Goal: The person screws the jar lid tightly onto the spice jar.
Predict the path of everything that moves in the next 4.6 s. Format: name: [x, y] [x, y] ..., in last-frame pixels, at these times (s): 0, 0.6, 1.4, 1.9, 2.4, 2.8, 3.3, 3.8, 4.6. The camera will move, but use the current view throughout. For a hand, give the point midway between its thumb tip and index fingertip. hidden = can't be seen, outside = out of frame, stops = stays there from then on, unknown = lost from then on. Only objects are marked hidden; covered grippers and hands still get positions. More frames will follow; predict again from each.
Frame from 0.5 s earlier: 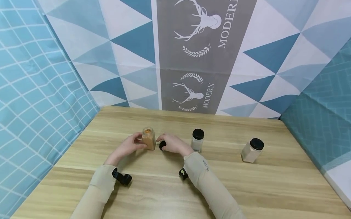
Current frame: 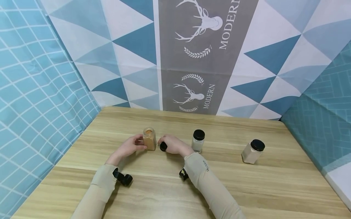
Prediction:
black jar lid: [163, 147] [163, 136] [154, 126] [149, 129] stops
right hand: [158, 147] [157, 136] [147, 125] [141, 129] [142, 131] [147, 131] [144, 129] [148, 128] [144, 129]

